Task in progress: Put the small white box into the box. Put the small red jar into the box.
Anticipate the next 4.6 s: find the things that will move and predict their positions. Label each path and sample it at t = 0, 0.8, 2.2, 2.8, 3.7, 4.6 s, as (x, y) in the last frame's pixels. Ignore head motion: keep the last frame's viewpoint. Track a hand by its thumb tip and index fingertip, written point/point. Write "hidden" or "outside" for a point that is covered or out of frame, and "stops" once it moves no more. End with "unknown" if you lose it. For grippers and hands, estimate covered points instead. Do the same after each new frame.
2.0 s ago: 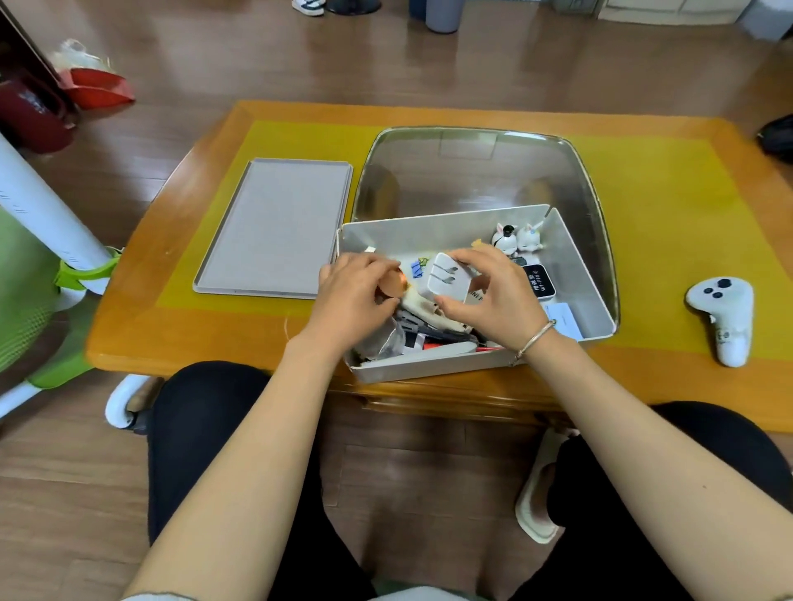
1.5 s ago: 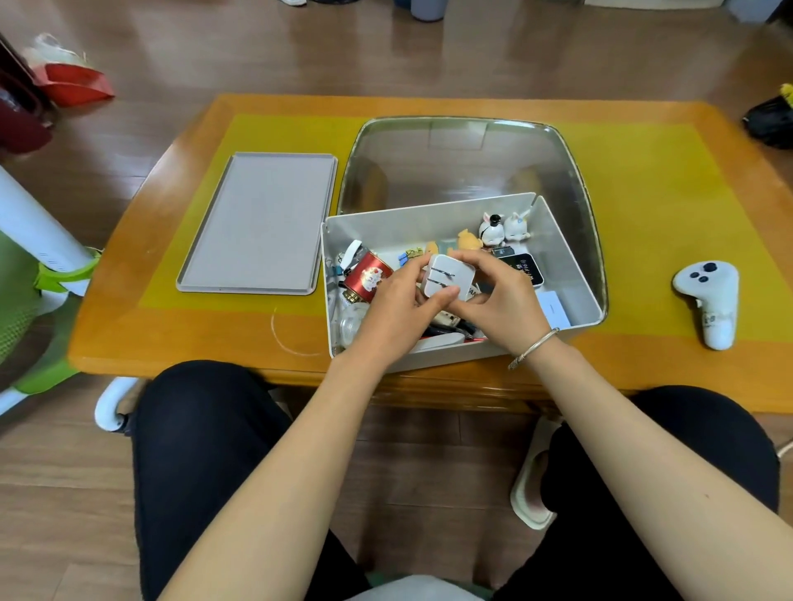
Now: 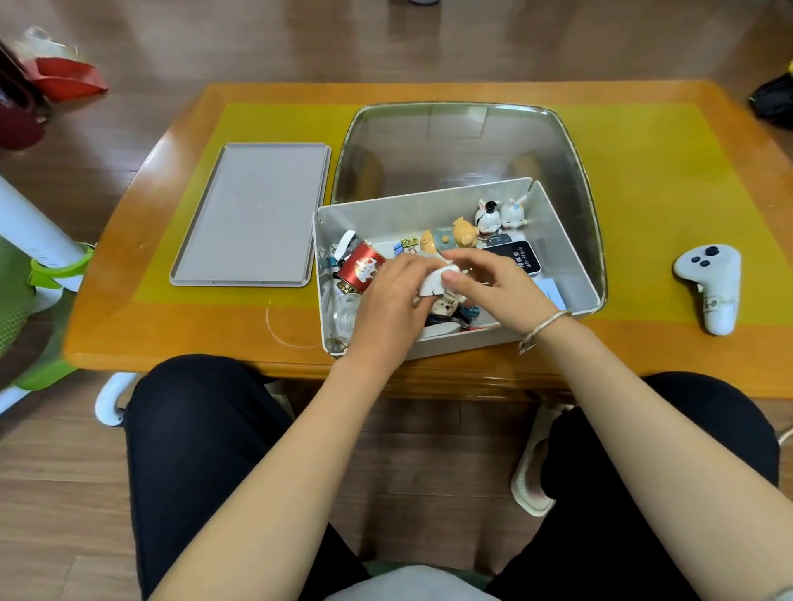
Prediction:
white cube charger: (437, 280) (554, 267) hidden (564, 290) stops
gray mini fan: hidden (443, 271) (443, 271) (443, 271) (423, 274) (418, 308)
left hand: (436, 291)/(439, 262) (538, 337)/(521, 308) (520, 324)/(542, 300) (376, 277)/(367, 246) (327, 269)/(318, 240) (377, 257)/(355, 232)
right hand: (441, 277)/(438, 254) (549, 291)/(542, 246) (534, 282)/(520, 284) (472, 285)/(468, 266) (427, 290)/(437, 274) (449, 294)/(437, 289)

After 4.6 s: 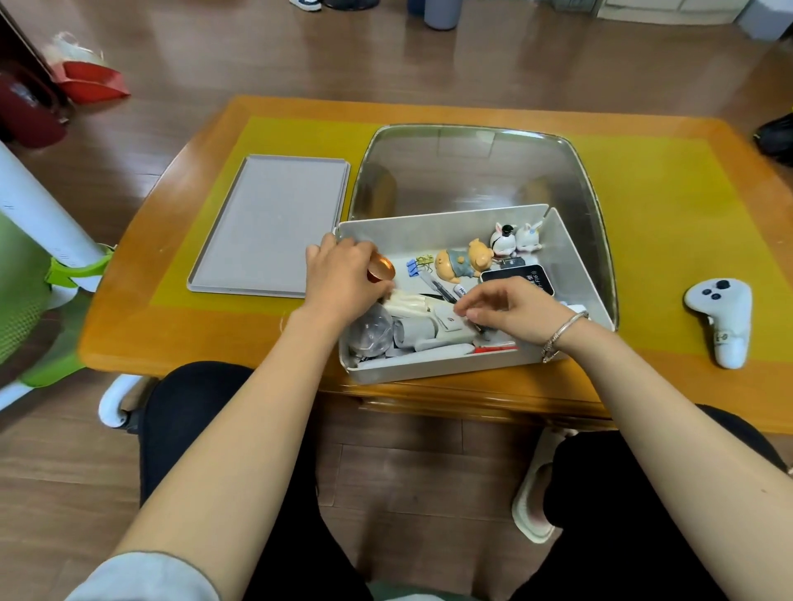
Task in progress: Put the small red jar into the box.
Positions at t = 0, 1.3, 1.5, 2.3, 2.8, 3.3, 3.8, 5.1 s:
small red jar with gold lid: (378, 269) (342, 239) (344, 240) (369, 273) (361, 258) (355, 252) (429, 323) (463, 256)
cream rectangular device: (410, 305) (400, 300) (404, 296) (478, 273) (459, 288) (463, 289) (515, 300) (474, 290)
gray mini fan: (434, 327) (480, 327) stops
left hand: (395, 274)/(374, 248) (348, 260)/(320, 223) (348, 262)/(321, 224) (367, 269)/(370, 240) (357, 244)/(355, 230) (349, 235)/(344, 224) (450, 316)/(455, 299) (390, 260)/(382, 243)
right hand: (465, 315)/(453, 309) (401, 313)/(411, 295) (406, 311)/(423, 292) (465, 266)/(465, 246) (447, 285)/(442, 265) (452, 292)/(452, 274) (510, 288)/(512, 291) (438, 266)/(450, 243)

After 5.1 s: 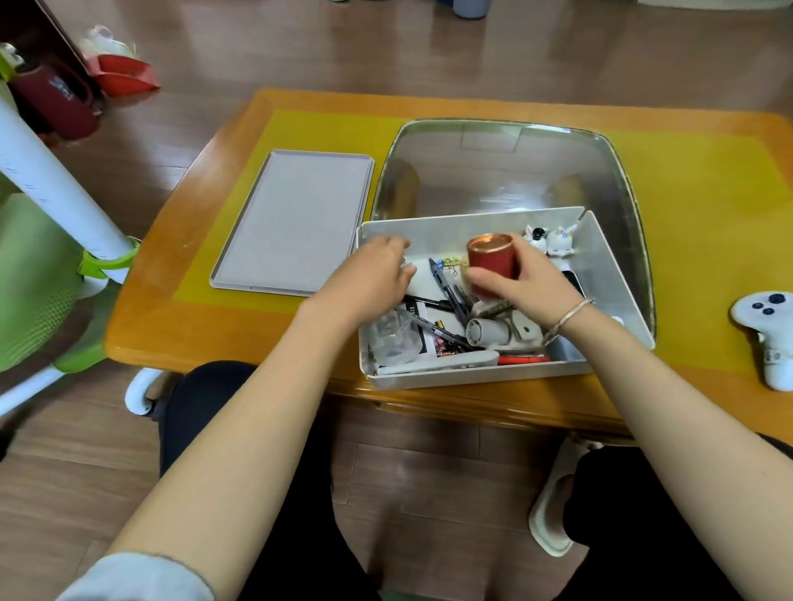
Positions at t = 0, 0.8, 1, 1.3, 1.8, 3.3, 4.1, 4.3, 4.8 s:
small red jar with gold lid: (491, 261) (522, 251) (522, 250) (517, 250) (519, 251) (499, 246) (447, 247) (446, 260) (444, 260)
small white box with pink and green label: hidden (392, 263) (392, 263) (392, 263) hidden (407, 261) (412, 240) (404, 238) (403, 245)
left hand: (414, 263)/(406, 245) (455, 328)/(471, 293) (449, 258)/(457, 245) (442, 266)/(454, 258) (433, 255)/(441, 251) (432, 273)/(411, 276) (407, 261)/(418, 237) (400, 264)/(411, 238) (403, 270)/(414, 249)
right hand: (465, 272)/(478, 247) (498, 251)/(511, 237) (498, 251)/(511, 236) (492, 254)/(506, 241) (494, 254)/(509, 240) (492, 240)/(501, 231) (447, 261)/(449, 224) (458, 271)/(440, 235) (432, 260)/(448, 244)

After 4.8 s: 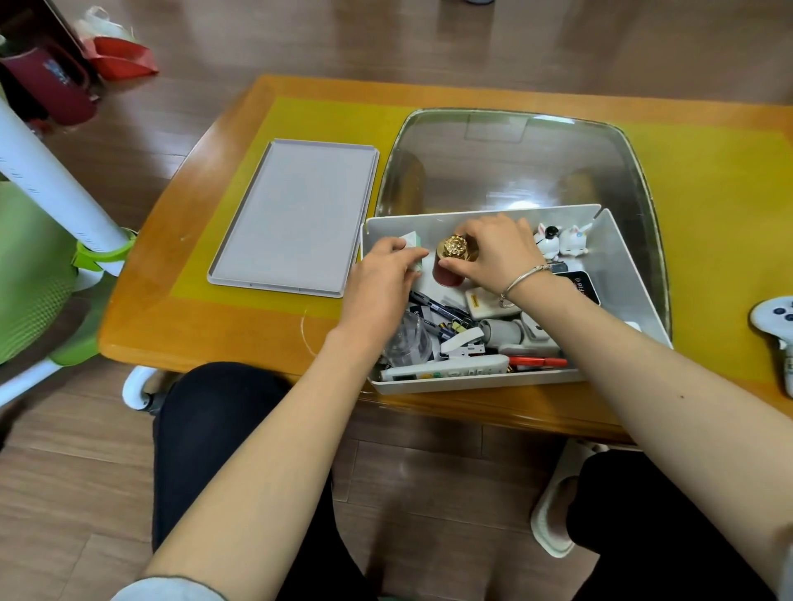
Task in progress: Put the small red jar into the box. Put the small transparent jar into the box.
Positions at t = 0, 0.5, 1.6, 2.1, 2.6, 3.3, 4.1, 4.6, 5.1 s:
small transparent jar: (410, 341) (410, 341) (410, 341) (410, 341) (410, 341) (410, 341) (436, 310) (452, 298) (459, 293)
clear round jar lid: hidden hidden hidden hidden hidden hidden (438, 297) (465, 285) (475, 273)
small white box with pink and green label: (410, 243) hidden (421, 269) stops
left hand: (409, 269)/(421, 247) (421, 273)/(435, 254) (458, 301)/(423, 279) (463, 311)/(429, 279) (464, 295)/(434, 281) (376, 298)/(358, 232) (375, 269)/(362, 235) (453, 296)/(439, 262) (464, 286)/(453, 256)
right hand: (439, 259)/(456, 242) (452, 259)/(449, 228) (455, 264)/(453, 225) (456, 267)/(453, 225) (494, 257)/(492, 218) (514, 319)/(513, 304) (422, 327)/(427, 270) (462, 290)/(473, 240) (465, 263)/(452, 263)

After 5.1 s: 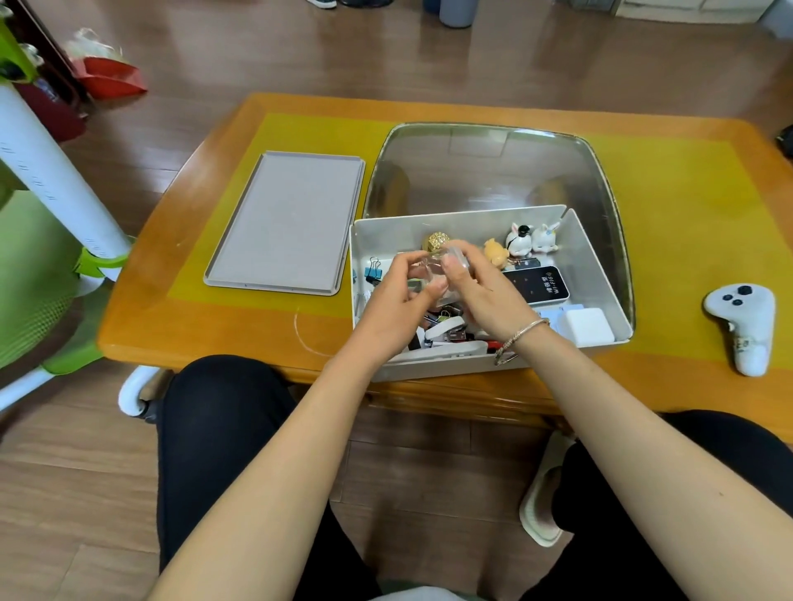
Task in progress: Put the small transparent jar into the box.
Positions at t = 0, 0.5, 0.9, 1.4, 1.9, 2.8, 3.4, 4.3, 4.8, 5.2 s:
small transparent jar: (436, 273) (447, 284) (432, 272) (356, 250) (338, 246) (294, 195) (319, 201) (347, 216) (336, 218) (336, 221)
clear round jar lid: (454, 264) (455, 283) (450, 267) (525, 259) (528, 264) (533, 272) stops
teal binder clip: (373, 271) (373, 271) (373, 271) (373, 271) (373, 271) (373, 271) (380, 253) (370, 227) (363, 231) (360, 230)
left hand: (444, 275)/(434, 250) (449, 298)/(443, 250) (434, 271)/(425, 251) (363, 251)/(329, 235) (363, 263)/(330, 221) (332, 219)/(291, 187) (359, 233)/(328, 184) (381, 239)/(347, 200) (372, 241)/(341, 203) (373, 244)/(340, 203)
right hand: (444, 254)/(433, 256) (446, 244)/(434, 272) (440, 275)/(430, 247) (500, 275)/(519, 264) (475, 281)/(477, 271) (379, 260)/(380, 257) (391, 244)/(393, 250) (399, 334)/(388, 331) (387, 345)/(392, 344) (434, 265)/(442, 267)

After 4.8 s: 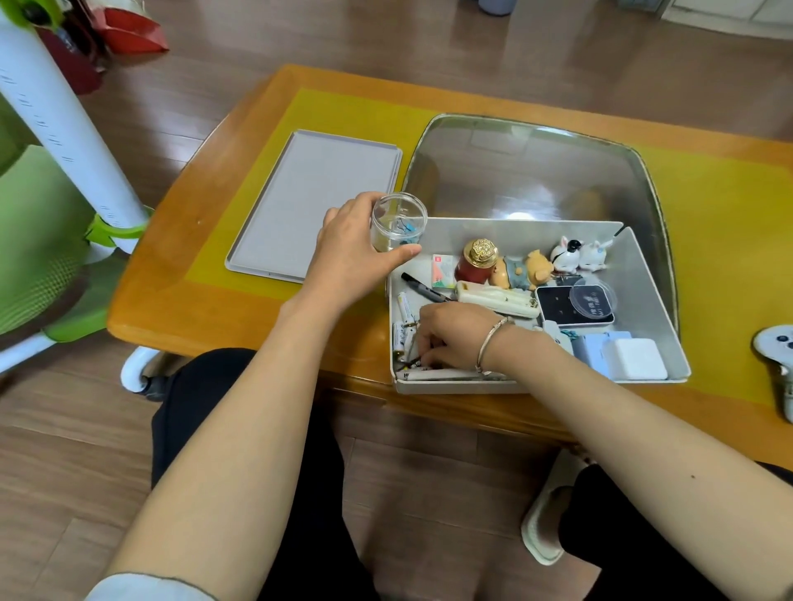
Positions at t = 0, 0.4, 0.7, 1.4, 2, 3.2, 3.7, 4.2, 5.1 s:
small transparent jar: (398, 222) (396, 224) (401, 226) (401, 224) (400, 223) (445, 260) (463, 269) (461, 271) (440, 233)
teal binder clip: (408, 232) (405, 230) (408, 231) (409, 233) (408, 232) (445, 268) (474, 280) (469, 280) (457, 245)
pink binder clips: hidden (483, 284) hidden hidden hidden (486, 258) (459, 272) (458, 273) (443, 230)
flat white box with black stripe: (440, 339) (440, 339) (440, 339) (426, 338) (419, 333) stops
left hand: (418, 244)/(386, 198) (418, 247)/(384, 198) (420, 249)/(389, 201) (421, 249)/(390, 199) (422, 247)/(390, 197) (449, 291)/(447, 223) (473, 304)/(465, 239) (471, 304)/(464, 242) (462, 255)/(432, 221)
right hand: (418, 355)/(424, 355) (481, 276)/(491, 280) (488, 314)/(476, 319) (450, 318)/(442, 323) (452, 333)/(440, 326) (494, 255)/(492, 251) (502, 230)/(480, 236) (483, 255)/(485, 242) (483, 332)/(478, 328)

